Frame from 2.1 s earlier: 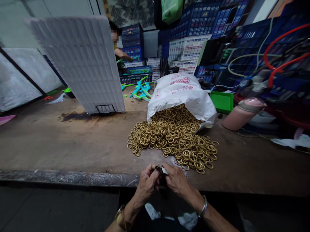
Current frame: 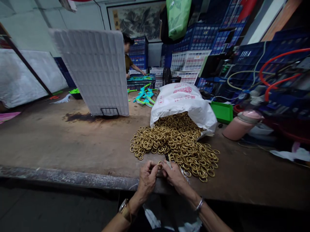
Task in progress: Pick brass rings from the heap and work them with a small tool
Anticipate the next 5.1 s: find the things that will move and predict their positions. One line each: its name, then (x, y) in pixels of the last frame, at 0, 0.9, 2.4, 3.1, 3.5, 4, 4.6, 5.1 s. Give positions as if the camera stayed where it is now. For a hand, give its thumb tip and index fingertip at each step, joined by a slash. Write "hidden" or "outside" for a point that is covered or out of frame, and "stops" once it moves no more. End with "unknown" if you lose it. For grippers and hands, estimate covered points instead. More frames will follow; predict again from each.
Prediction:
small white-handled knife: (168, 162) (167, 164) (160, 164) (166, 171) (164, 166) (166, 171) (159, 175) (165, 162)
brass ring: (160, 166) (161, 165) (149, 173) hidden hidden hidden hidden hidden
brass ring: hidden hidden hidden (159, 172) (158, 172) (158, 173) (155, 174) (150, 178)
left hand: (159, 165)/(159, 170) (157, 168)/(158, 175) (148, 167)/(150, 171) (156, 167)/(156, 173) (158, 170)/(158, 178) (155, 171)/(157, 178) (155, 171)/(154, 177) (151, 170)/(152, 177)
right hand: (162, 161)/(162, 169) (161, 164)/(161, 171) (164, 168)/(161, 161) (161, 169)/(161, 171) (159, 168)/(160, 172) (162, 169)/(161, 174) (165, 181)/(159, 177) (171, 165)/(168, 161)

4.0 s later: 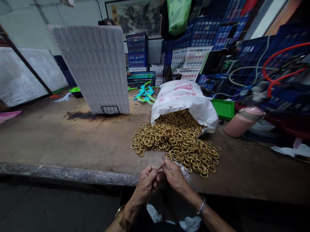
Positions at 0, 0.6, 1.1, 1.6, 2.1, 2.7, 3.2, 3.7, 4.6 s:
small white-handled knife: (167, 167) (160, 172) (167, 159) (169, 156) (171, 165) (170, 161) (169, 161) (167, 161) (161, 170)
brass ring: (159, 169) (156, 170) (152, 174) hidden hidden hidden hidden hidden hidden
brass ring: hidden hidden hidden hidden (165, 161) (159, 168) (160, 168) (161, 168) (156, 168)
left hand: (156, 167)/(158, 174) (157, 167)/(156, 173) (152, 167)/(153, 173) (154, 164)/(155, 168) (157, 158)/(158, 162) (158, 164)/(156, 168) (161, 166)/(160, 170) (161, 167)/(160, 172) (158, 166)/(156, 171)
right hand: (163, 165)/(162, 170) (167, 177)/(160, 173) (172, 162)/(169, 158) (173, 161)/(169, 159) (166, 163)/(166, 168) (164, 161)/(163, 166) unknown

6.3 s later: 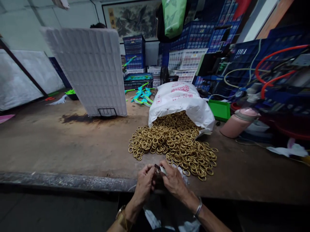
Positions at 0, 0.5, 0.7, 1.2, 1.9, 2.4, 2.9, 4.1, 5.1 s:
small white-handled knife: (161, 169) (163, 166) (164, 165) (165, 171) (161, 171) (164, 164) (166, 166) (175, 172) (167, 180)
left hand: (155, 167)/(156, 170) (157, 169)/(159, 177) (158, 170)/(157, 176) (156, 170)/(155, 175) (158, 175)/(157, 183) (163, 186)/(163, 193) (179, 211)/(177, 217) (171, 183)/(169, 187) (167, 177)/(166, 182)

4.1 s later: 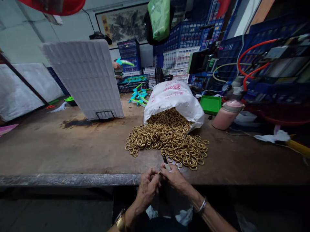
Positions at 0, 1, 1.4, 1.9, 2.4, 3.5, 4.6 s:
small white-handled knife: (167, 164) (161, 172) (159, 173) (155, 154) (139, 131) (170, 135) (168, 138)
heap of brass rings: (167, 140) (167, 140) (167, 140) (167, 140) (167, 139) (160, 146) (160, 148)
brass ring: (159, 172) (157, 169) (155, 171) (141, 170) (126, 165) hidden hidden
left hand: (161, 172)/(160, 177) (159, 168)/(158, 174) (156, 170)/(156, 175) (142, 166)/(145, 171) (126, 159)/(128, 163) (125, 134)/(126, 134) (147, 132)/(148, 135)
right hand: (160, 168)/(162, 172) (168, 179)/(161, 176) (167, 179)/(159, 175) (163, 157)/(155, 154) (141, 131)/(138, 130) (172, 136)/(164, 129) (170, 140)/(165, 132)

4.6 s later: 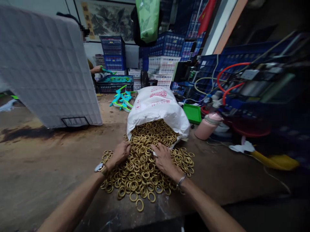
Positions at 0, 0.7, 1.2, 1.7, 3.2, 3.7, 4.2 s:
small white-handled knife: (155, 153) (179, 152) (174, 178) (152, 198) (158, 208) (151, 217) (147, 214)
heap of brass rings: (145, 164) (145, 164) (147, 171) (149, 169) stops
brass ring: hidden hidden hidden hidden (149, 216) (145, 220) (141, 228)
left hand: (131, 146)/(132, 150) (110, 160)/(112, 162) (101, 174)/(103, 167) (142, 223)/(143, 221) (150, 221)/outside (144, 220)/(145, 225) outside
right hand: (157, 157)/(151, 146) (180, 155)/(176, 151) (176, 182)/(167, 172) (157, 201)/(154, 189) (151, 209)/(151, 217) (156, 225)/(148, 223) (155, 222)/(148, 218)

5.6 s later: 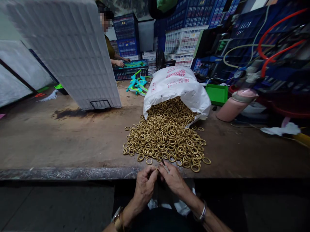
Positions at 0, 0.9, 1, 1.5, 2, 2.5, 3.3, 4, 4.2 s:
small white-handled knife: (165, 166) (161, 171) (161, 171) (182, 164) (211, 158) (196, 161) (168, 163) (164, 170) (162, 172)
brass ring: hidden hidden hidden hidden hidden (187, 163) (160, 168) (158, 167) (156, 169)
left hand: (159, 170)/(161, 178) (156, 168)/(156, 173) (156, 168)/(156, 174) (158, 170)/(163, 179) (163, 170)/(164, 176) (166, 168)/(166, 167) (160, 170)/(163, 176) (157, 168)/(157, 174) (157, 168)/(156, 173)
right hand: (159, 164)/(160, 171) (166, 176)/(159, 174) (166, 176)/(160, 174) (187, 167)/(181, 164) (210, 159)/(211, 160) (189, 160)/(190, 162) (160, 163)/(162, 172) (165, 172)/(162, 175) (167, 177)/(160, 175)

